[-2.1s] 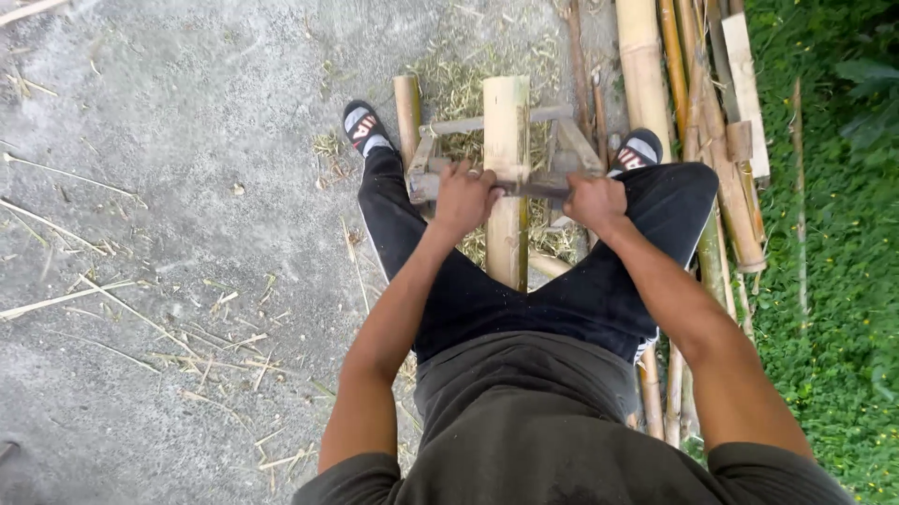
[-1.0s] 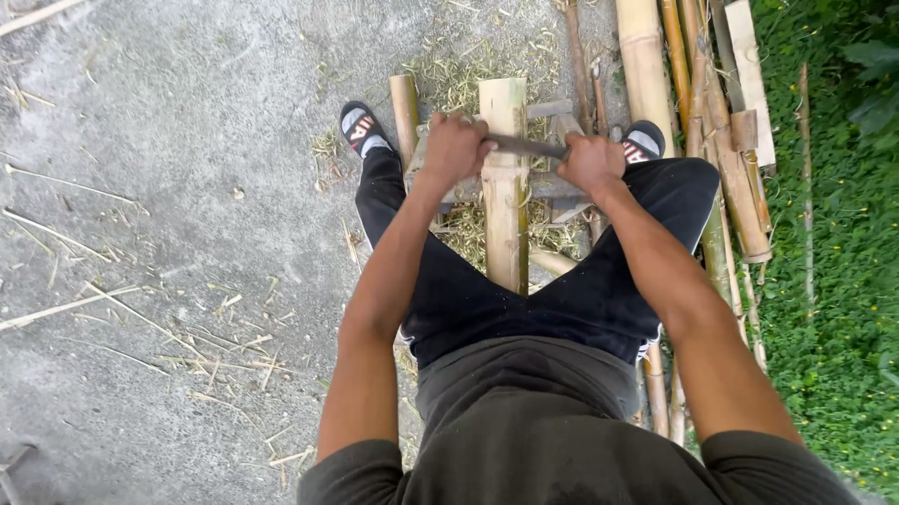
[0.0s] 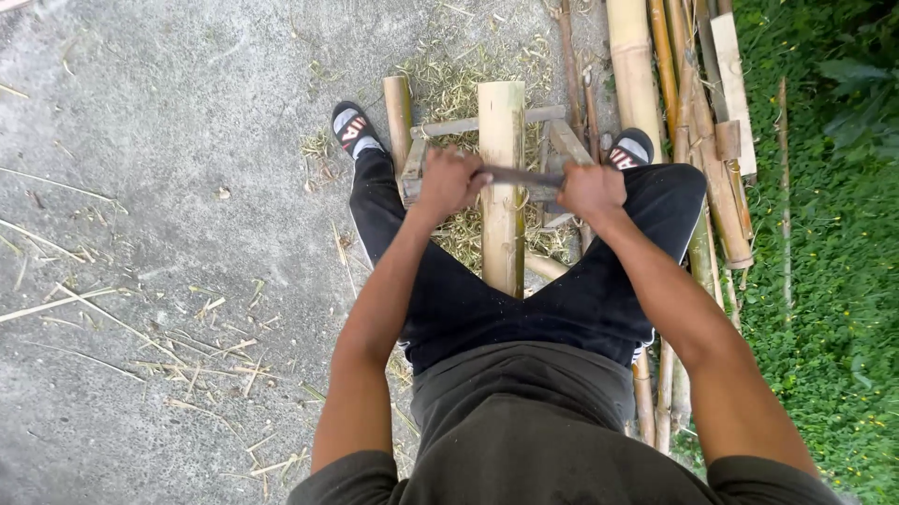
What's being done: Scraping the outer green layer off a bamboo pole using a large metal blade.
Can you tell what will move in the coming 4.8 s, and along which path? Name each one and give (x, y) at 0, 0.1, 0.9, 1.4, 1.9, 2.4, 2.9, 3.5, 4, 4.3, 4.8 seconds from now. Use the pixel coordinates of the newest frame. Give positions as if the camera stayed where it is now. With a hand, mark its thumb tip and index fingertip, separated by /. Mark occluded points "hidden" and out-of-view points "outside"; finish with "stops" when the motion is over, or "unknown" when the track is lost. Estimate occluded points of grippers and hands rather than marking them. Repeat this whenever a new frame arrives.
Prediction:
large metal blade: (523, 177) (522, 139) (531, 234) (610, 179) (628, 163) (616, 147) (616, 150) (589, 150) (532, 153) (525, 102) (526, 85)
left hand: (490, 171)/(477, 164) (489, 154)/(478, 151) (490, 245)/(479, 235) (514, 220)/(501, 190) (477, 233)/(446, 206) (522, 238)/(468, 213) (515, 242)/(511, 220) (512, 222)/(467, 191) (493, 156)/(472, 144) (488, 104)/(471, 91) (494, 82)/(458, 83)
right hand: (563, 188)/(570, 171) (562, 174)/(574, 161) (585, 240)/(586, 226) (664, 219)/(670, 209) (664, 210)/(671, 205) (658, 193)/(662, 187) (658, 193)/(662, 186) (642, 186)/(652, 181) (584, 171)/(583, 156) (576, 116)/(575, 107) (570, 96)/(572, 92)

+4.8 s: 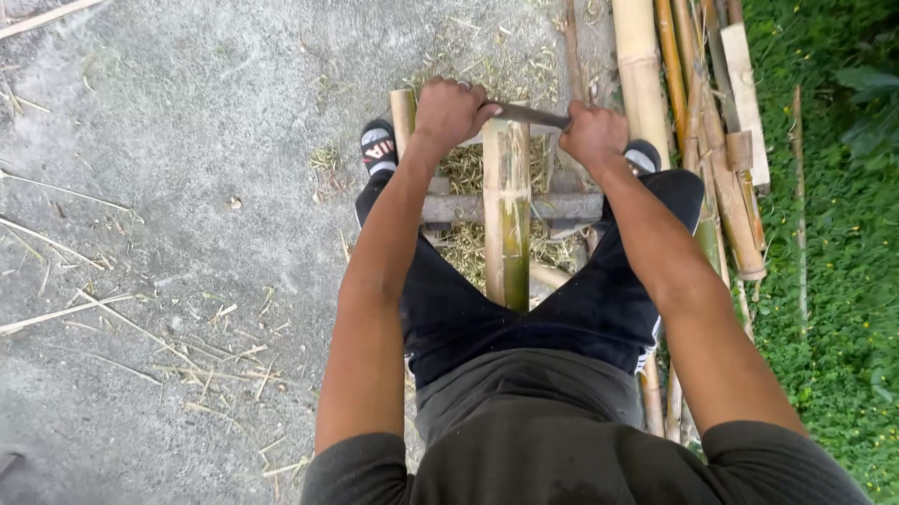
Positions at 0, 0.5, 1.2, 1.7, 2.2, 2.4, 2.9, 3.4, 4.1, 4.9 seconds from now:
large metal blade: (530, 115) (527, 142) (527, 98) (533, 175) (533, 161) (534, 181) (533, 174) (531, 187) (532, 179) (530, 200)
left hand: (499, 112)/(465, 112) (498, 137)/(466, 143) (497, 89)/(466, 92) (503, 180)/(479, 182) (501, 160)/(475, 161) (500, 177)/(476, 176) (498, 170)/(476, 168) (500, 192)/(480, 192) (498, 173)/(477, 171) (494, 195)/(475, 191)
right hand: (571, 126)/(572, 122) (567, 156)/(569, 150) (575, 116)/(578, 107) (578, 181)/(584, 173) (581, 167)/(589, 157) (580, 193)/(587, 180) (579, 188)/(580, 175) (578, 194)/(581, 185) (584, 182)/(587, 176) (578, 202)/(583, 191)

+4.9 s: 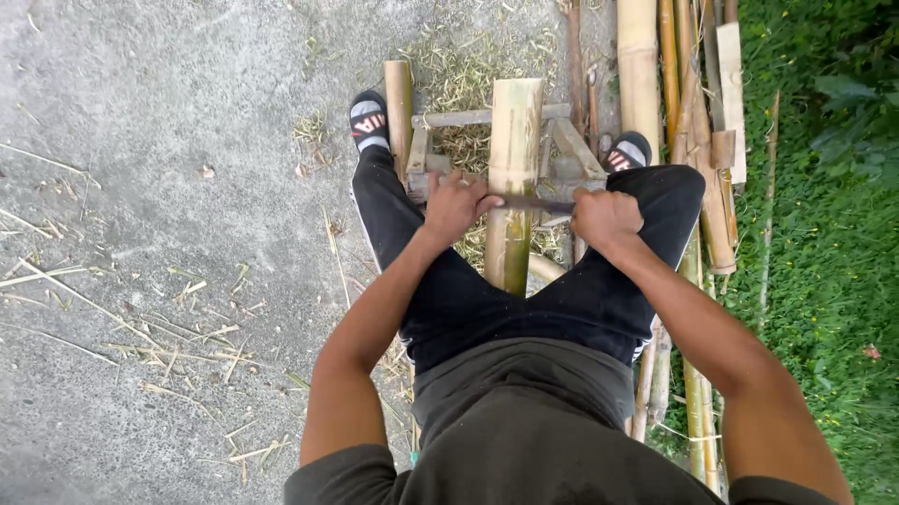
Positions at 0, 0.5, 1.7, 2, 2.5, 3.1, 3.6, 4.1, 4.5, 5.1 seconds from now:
large metal blade: (535, 205) (533, 93) (534, 96) (532, 157) (530, 169) (528, 170) (532, 217) (542, 94) (539, 110) (540, 81)
left hand: (502, 198)/(482, 193) (498, 87)/(483, 78) (497, 95)/(481, 95) (495, 151)/(479, 150) (496, 170)/(480, 168) (494, 170)/(477, 167) (500, 209)/(485, 205) (519, 84)/(499, 80) (519, 100)/(501, 95) (516, 72)/(498, 71)
right hand: (581, 209)/(586, 198) (586, 110)/(588, 100) (584, 100)/(588, 96) (583, 160)/(583, 156) (583, 178)/(584, 169) (581, 178)/(581, 176) (578, 226)/(576, 211) (578, 112)/(578, 104) (574, 126)/(576, 118) (578, 99)/(579, 92)

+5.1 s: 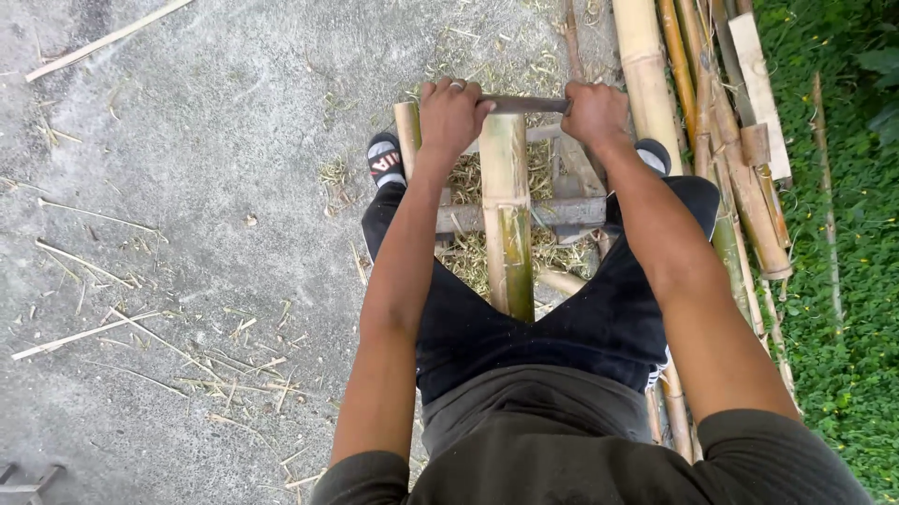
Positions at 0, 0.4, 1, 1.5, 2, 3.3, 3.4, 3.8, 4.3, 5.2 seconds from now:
large metal blade: (525, 104) (527, 128) (523, 187) (541, 227) (642, 162) (553, 187) (535, 191) (520, 195) (522, 195) (531, 163)
left hand: (494, 104)/(476, 104) (499, 127)/(482, 121) (491, 192)/(475, 187) (484, 270)/(462, 247) (525, 275)/(475, 257) (515, 275)/(466, 239) (509, 252)/(479, 219) (525, 188)/(496, 155) (513, 182)/(495, 150) (519, 153)/(502, 119)
right hand: (573, 112)/(573, 106) (563, 133)/(563, 125) (562, 187)/(570, 182) (604, 224)/(610, 219) (662, 229)/(686, 218) (578, 245)/(599, 231) (552, 251)/(576, 240) (535, 257)/(559, 248) (539, 257)/(554, 246) (540, 217)/(556, 219)

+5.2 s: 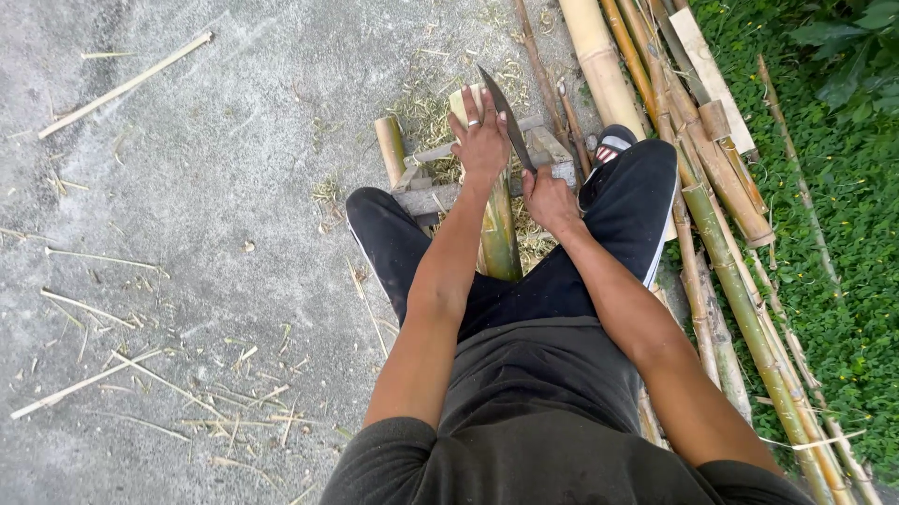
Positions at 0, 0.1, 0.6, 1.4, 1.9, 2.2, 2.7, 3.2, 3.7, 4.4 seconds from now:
large metal blade: (510, 125) (506, 121) (506, 148) (502, 120) (500, 149) (500, 153) (497, 139) (500, 149) (502, 142) (501, 137)
left hand: (498, 118)/(479, 92) (494, 124)/(474, 93) (499, 138)/(479, 111) (487, 112)/(466, 86) (491, 131)/(456, 108) (492, 130)/(468, 105) (489, 103)/(465, 74) (491, 130)/(466, 103) (497, 120)/(479, 91) (495, 113)/(486, 80)
right hand: (526, 171)/(541, 176) (525, 172)/(541, 175) (530, 193)/(546, 198) (515, 163)/(529, 174) (519, 200)/(532, 209) (516, 196)/(528, 207) (508, 179)/(516, 190) (511, 192)/(517, 204) (510, 184)/(513, 199) (508, 163)/(501, 186)

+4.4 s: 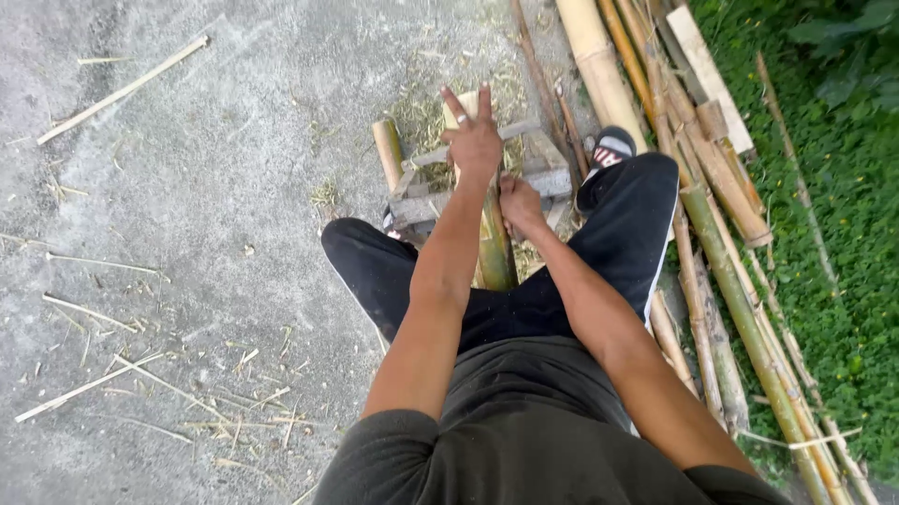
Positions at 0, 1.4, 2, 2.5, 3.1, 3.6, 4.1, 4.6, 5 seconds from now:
left hand: (493, 122)/(482, 88) (488, 124)/(474, 97) (486, 119)/(473, 92) (472, 110)/(440, 91) (492, 131)/(477, 110) (487, 118)/(464, 94) (497, 128)/(483, 104) (499, 120)/(477, 90) (494, 122)/(482, 99)
right hand: (505, 174)/(499, 197) (502, 185)/(504, 201) (498, 177)/(498, 197) (509, 189)/(510, 204) (511, 192)/(512, 206) (519, 187)/(512, 208) (513, 192)/(510, 215) (514, 175)/(504, 197) (513, 186)/(511, 212)

